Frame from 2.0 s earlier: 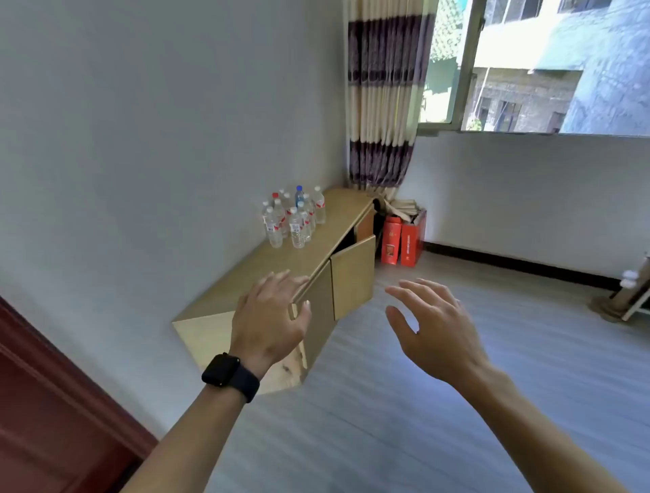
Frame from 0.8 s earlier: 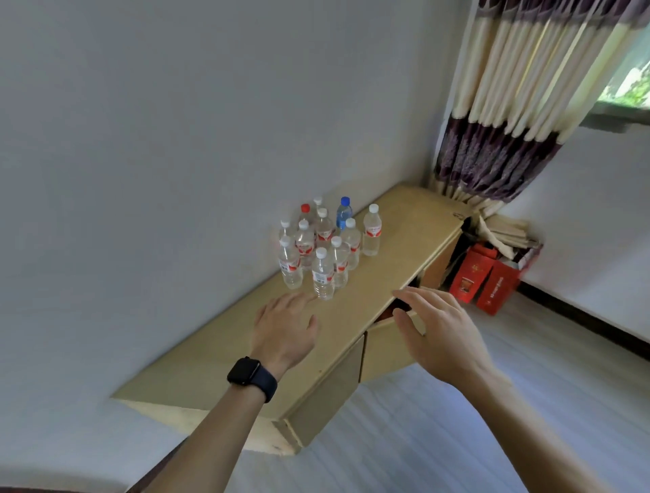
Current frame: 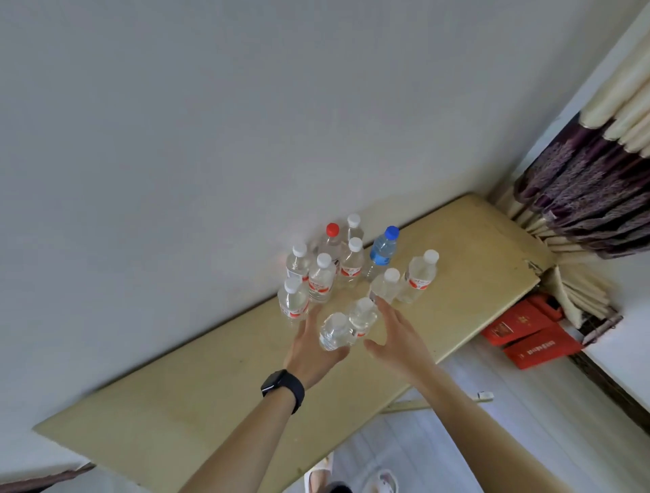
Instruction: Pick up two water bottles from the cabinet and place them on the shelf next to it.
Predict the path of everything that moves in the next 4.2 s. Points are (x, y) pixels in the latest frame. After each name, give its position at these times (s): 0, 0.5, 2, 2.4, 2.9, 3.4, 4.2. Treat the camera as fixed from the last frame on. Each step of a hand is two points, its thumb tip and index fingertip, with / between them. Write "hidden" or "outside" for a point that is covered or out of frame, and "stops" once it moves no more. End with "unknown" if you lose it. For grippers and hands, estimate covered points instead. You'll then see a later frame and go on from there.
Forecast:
clear water bottle with white cap and red label: (335, 331) (332, 337) outside outside hidden hidden hidden
clear water bottle with white cap and red label: (362, 317) (360, 321) outside hidden hidden hidden hidden
left hand: (351, 347)/(322, 300) (351, 337)/(336, 309) outside unknown
right hand: (364, 341)/(376, 295) (354, 332)/(356, 299) outside unknown

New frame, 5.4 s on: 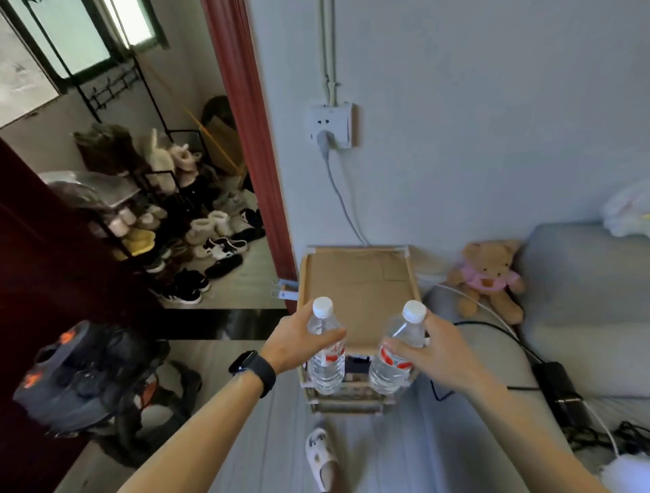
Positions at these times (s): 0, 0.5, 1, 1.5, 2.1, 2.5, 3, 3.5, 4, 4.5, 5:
clear water bottle with white cap and red label: (325, 349) (317, 263) (324, 227) (317, 227) (314, 229) (315, 228) (312, 227) (309, 228) (321, 227) (360, 226) (376, 226)
clear water bottle with white cap and red label: (397, 350) (365, 258) (349, 227) (350, 229) (350, 231) (342, 230) (335, 229) (333, 228) (342, 228) (381, 229) (399, 227)
left hand: (346, 329)/(332, 305) (331, 252)/(317, 248) (339, 215)/(322, 214) (339, 228)/(309, 215) (319, 236)/(311, 211) (321, 232)/(315, 213) (319, 233)/(311, 211) (317, 230)/(309, 215) (327, 230)/(319, 213) (369, 229)/(359, 212) (386, 229)/(374, 211)
right hand: (385, 341)/(403, 332) (353, 254)/(363, 249) (336, 220)/(352, 215) (338, 233)/(360, 221) (343, 238)/(357, 218) (338, 235)/(344, 218) (332, 236)/(335, 216) (327, 234)/(333, 217) (340, 232)/(345, 217) (378, 232)/(383, 215) (392, 230)/(398, 218)

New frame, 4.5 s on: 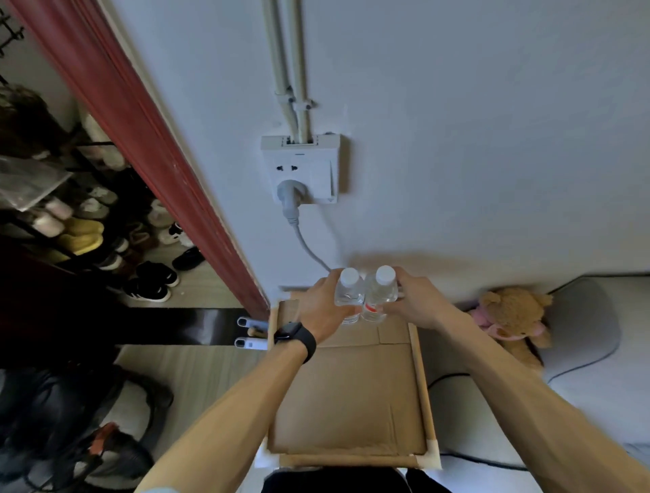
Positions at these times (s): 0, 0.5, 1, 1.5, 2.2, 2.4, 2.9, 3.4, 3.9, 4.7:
clear water bottle with white cap and red label: (349, 296) (369, 292) (370, 292) (371, 293) (371, 293) (363, 293) (357, 293) (358, 293) (359, 294) (358, 302)
clear water bottle with white cap and red label: (379, 295) (404, 294) (404, 295) (406, 295) (413, 295) (407, 295) (392, 294) (393, 295) (394, 296) (391, 306)
left hand: (361, 304)/(349, 272) (386, 300)/(370, 265) (387, 302)/(374, 264) (388, 301)/(375, 269) (386, 302)/(373, 266) (376, 300)/(364, 266) (372, 303)/(360, 268) (372, 305)/(357, 264) (371, 305)/(356, 265) (308, 373)/(310, 333)
right hand: (374, 304)/(383, 269) (394, 305)/(404, 274) (394, 306)/(409, 278) (392, 308)/(404, 276) (404, 304)/(415, 278) (398, 305)/(411, 274) (382, 305)/(392, 272) (382, 304)/(391, 271) (385, 310)/(397, 262) (409, 395)/(399, 372)

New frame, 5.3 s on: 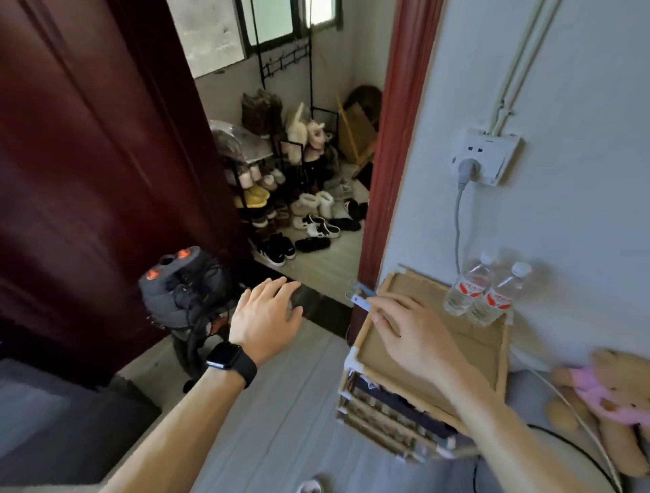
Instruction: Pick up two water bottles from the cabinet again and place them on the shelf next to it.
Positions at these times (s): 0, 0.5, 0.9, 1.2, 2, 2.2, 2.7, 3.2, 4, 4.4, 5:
left hand: (300, 305)/(296, 280) outside unknown
right hand: (378, 313)/(367, 298) (78, 431)/(53, 411) unknown

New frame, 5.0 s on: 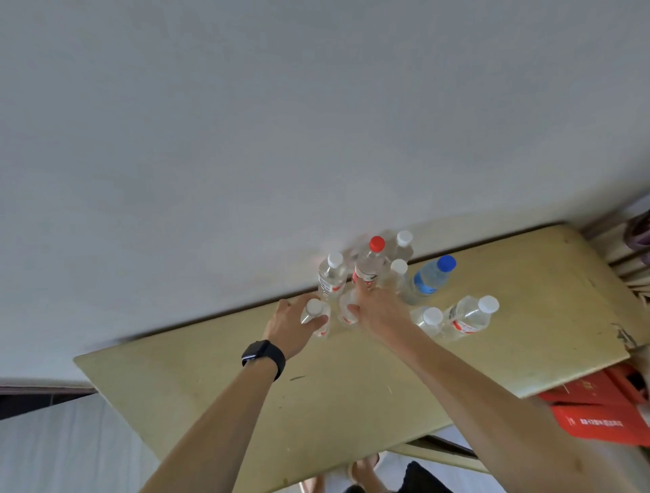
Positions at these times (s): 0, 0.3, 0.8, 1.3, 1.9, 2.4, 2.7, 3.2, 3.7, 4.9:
clear water bottle with white cap and red label: (317, 317) (311, 353) (401, 467) outside hidden hidden hidden hidden hidden hidden
clear water bottle with white cap and red label: (351, 304) (362, 365) outside outside hidden hidden hidden hidden hidden hidden
left hand: (326, 317)/(320, 300) (320, 353)/(311, 342) outside/(438, 486) unknown
right hand: (351, 300)/(358, 277) (360, 365)/(380, 355) outside unknown

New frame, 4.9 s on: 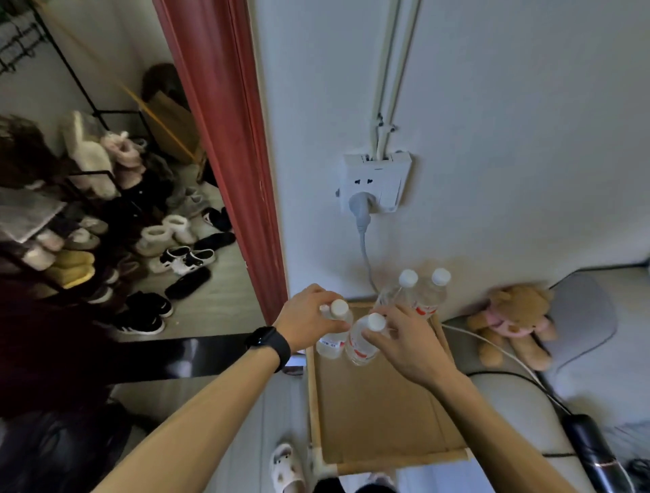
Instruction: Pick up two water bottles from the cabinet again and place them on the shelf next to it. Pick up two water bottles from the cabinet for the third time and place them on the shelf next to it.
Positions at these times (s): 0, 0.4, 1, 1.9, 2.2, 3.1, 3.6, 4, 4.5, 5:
clear water bottle with white cap and red label: (333, 329) (329, 308) (328, 305) (337, 305) stops
clear water bottle with white cap and red label: (365, 340) (359, 319) (361, 318) (363, 304) (361, 304) (363, 304) stops
left hand: (350, 326)/(346, 306) (338, 302)/(344, 282) (346, 308)/(324, 278) (353, 311)/(344, 280) (356, 307)/(346, 282) (351, 312)/(337, 273) (350, 313)/(335, 274) (338, 332)/(316, 294) (345, 413)/(326, 386) outside
right hand: (365, 331)/(368, 316) (361, 304)/(358, 292) (352, 326)/(371, 298) (373, 306)/(374, 277) (375, 301)/(370, 275) (373, 304)/(373, 276) (382, 306)/(378, 272) (400, 364)/(397, 331) (434, 423)/(414, 401) outside

